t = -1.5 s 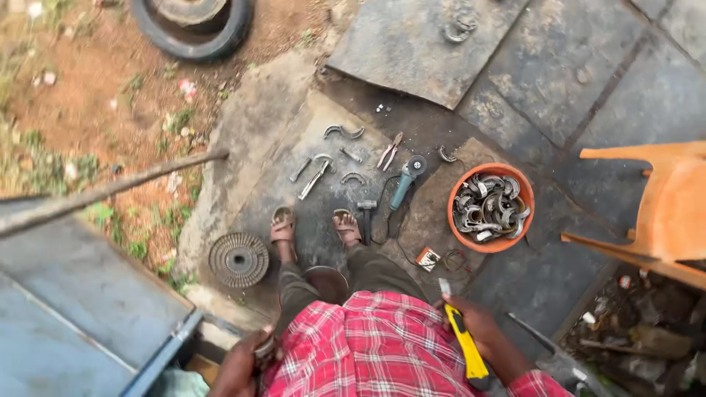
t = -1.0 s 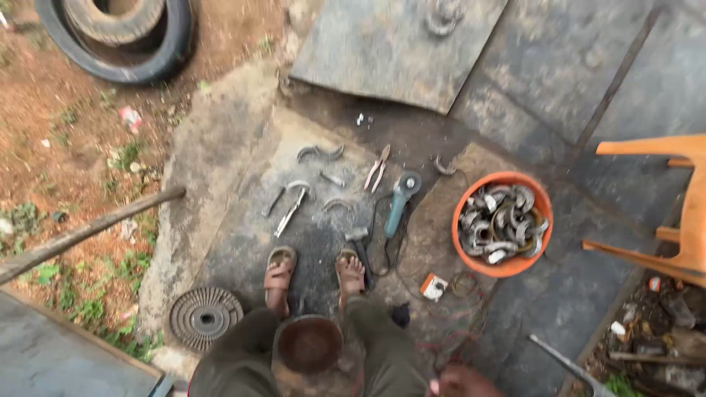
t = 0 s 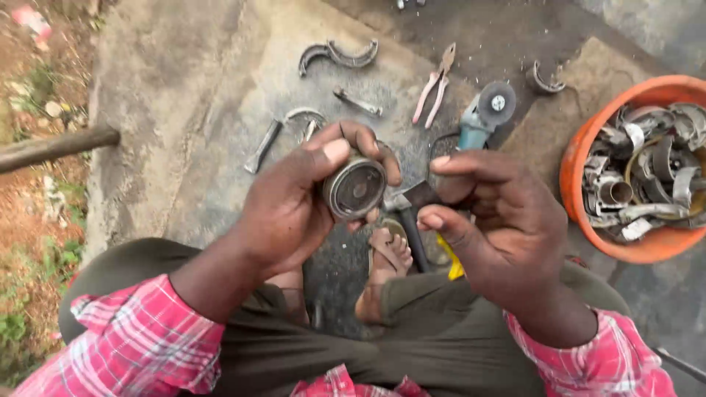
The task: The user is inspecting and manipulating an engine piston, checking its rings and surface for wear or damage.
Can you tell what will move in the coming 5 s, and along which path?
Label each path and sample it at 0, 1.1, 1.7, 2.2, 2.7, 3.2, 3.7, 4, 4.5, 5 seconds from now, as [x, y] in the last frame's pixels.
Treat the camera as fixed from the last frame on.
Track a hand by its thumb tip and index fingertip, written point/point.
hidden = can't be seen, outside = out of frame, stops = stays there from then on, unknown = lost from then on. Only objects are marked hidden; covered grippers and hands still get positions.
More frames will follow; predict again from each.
round metal engine piston: [354, 187] [362, 222] [360, 225] [366, 230] [365, 226] [366, 224] [362, 216] stops
yellow utility knife with sandpaper on its blade: [443, 243] hidden [403, 321] [399, 319] [397, 317] [394, 331] [400, 327] [405, 322] hidden hidden
left hand: [333, 139]/[368, 152] [341, 178]/[374, 194] [338, 178]/[374, 195] [349, 183]/[379, 204] [349, 182]/[379, 200] [345, 177]/[376, 196] [343, 171]/[373, 190] [346, 171]/[375, 190] [343, 172]/[373, 189] [342, 175]/[369, 192]
right hand: [434, 225]/[438, 196] [369, 230]/[377, 220] [370, 237]/[381, 225] [372, 231]/[382, 223] [371, 236]/[383, 229] [368, 240]/[381, 231] [373, 234]/[387, 227] [374, 234]/[385, 227] [370, 236]/[381, 229] [369, 239]/[378, 232]

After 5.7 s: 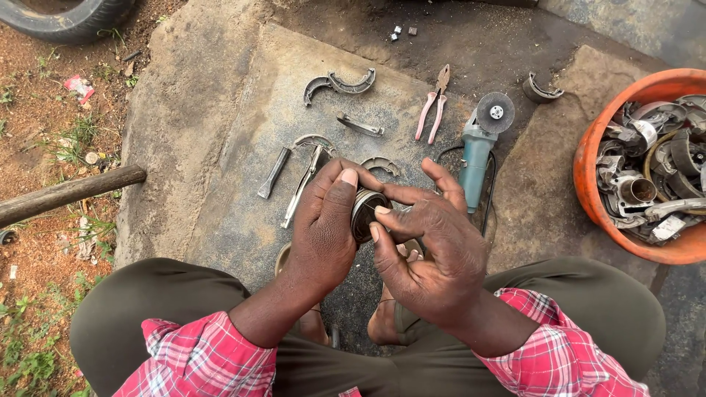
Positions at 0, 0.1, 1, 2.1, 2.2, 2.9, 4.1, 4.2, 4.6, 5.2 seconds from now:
round metal engine piston: [370, 215] [370, 215] [358, 204] [367, 204] [367, 206] [368, 207] [374, 206] stops
yellow utility knife with sandpaper on its blade: hidden [413, 306] hidden [425, 293] [425, 294] [424, 295] hidden hidden hidden hidden
left hand: [348, 173]/[375, 191] [349, 173]/[377, 191] [330, 170]/[368, 175] [343, 170]/[382, 181] [344, 171]/[383, 180] [350, 175]/[385, 182] [353, 177]/[389, 182] stops
right hand: [377, 227]/[386, 220] [375, 225]/[387, 217] [366, 226]/[368, 214] [377, 212]/[381, 194] stops

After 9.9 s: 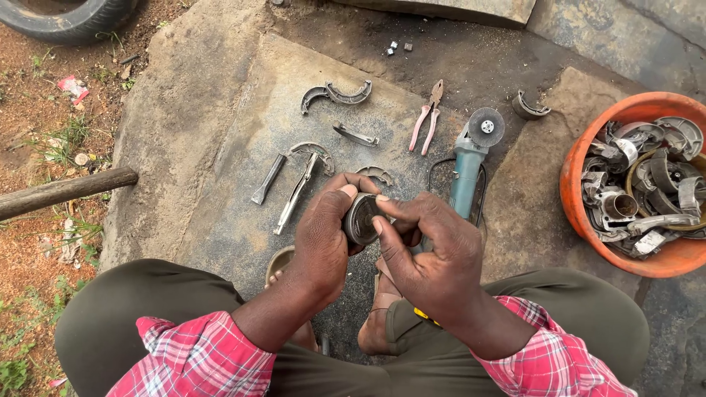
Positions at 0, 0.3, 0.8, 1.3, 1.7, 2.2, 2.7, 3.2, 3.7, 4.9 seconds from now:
yellow utility knife with sandpaper on its blade: [421, 313] [418, 300] [412, 280] [406, 260] [409, 285] [413, 316] [413, 309] hidden hidden hidden
left hand: [345, 189]/[374, 193] [345, 189]/[374, 193] [344, 189]/[375, 195] [345, 191]/[376, 195] [342, 187]/[373, 193] [342, 187]/[373, 193] [341, 192]/[369, 185] [340, 201]/[369, 183] [340, 200]/[369, 184] [362, 268]/[375, 268]

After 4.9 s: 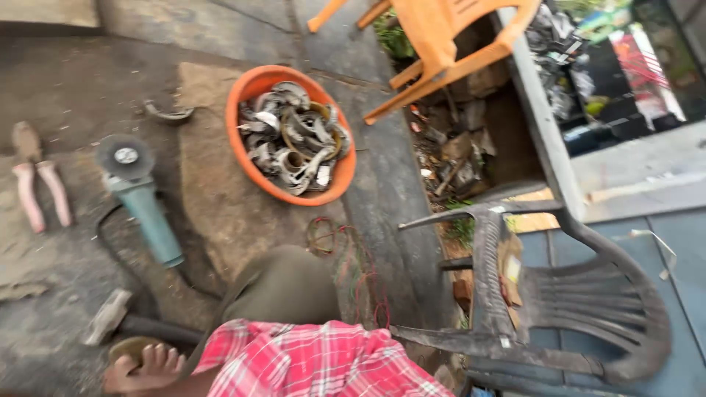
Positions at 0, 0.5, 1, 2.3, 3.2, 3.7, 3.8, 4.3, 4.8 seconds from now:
left hand: [109, 382]/[127, 369] [119, 330]/[149, 345] outside outside outside outside outside outside outside

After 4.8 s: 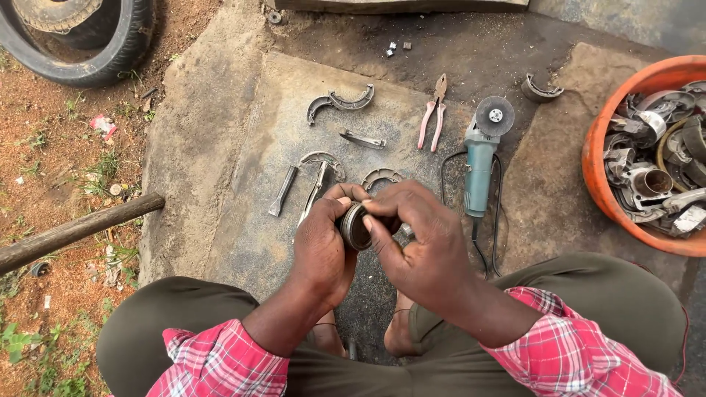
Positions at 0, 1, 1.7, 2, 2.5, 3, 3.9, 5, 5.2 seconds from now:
yellow utility knife with sandpaper on its blade: hidden hidden [411, 233] [411, 233] [408, 241] [396, 260] hidden [390, 270] [385, 279]
left hand: [339, 200]/[362, 195] [345, 183]/[372, 199] [348, 191]/[369, 195] [353, 189]/[372, 201] [331, 185]/[370, 199] [344, 187]/[376, 197] [342, 193]/[371, 202] [347, 198]/[374, 207] [347, 197]/[372, 205]
right hand: [369, 219]/[374, 206] [365, 235]/[366, 221] [375, 217]/[381, 205] [375, 220]/[377, 207] [370, 229]/[372, 215] [366, 235]/[369, 221] [370, 224]/[372, 209] [376, 219]/[382, 209] [377, 220]/[383, 207]

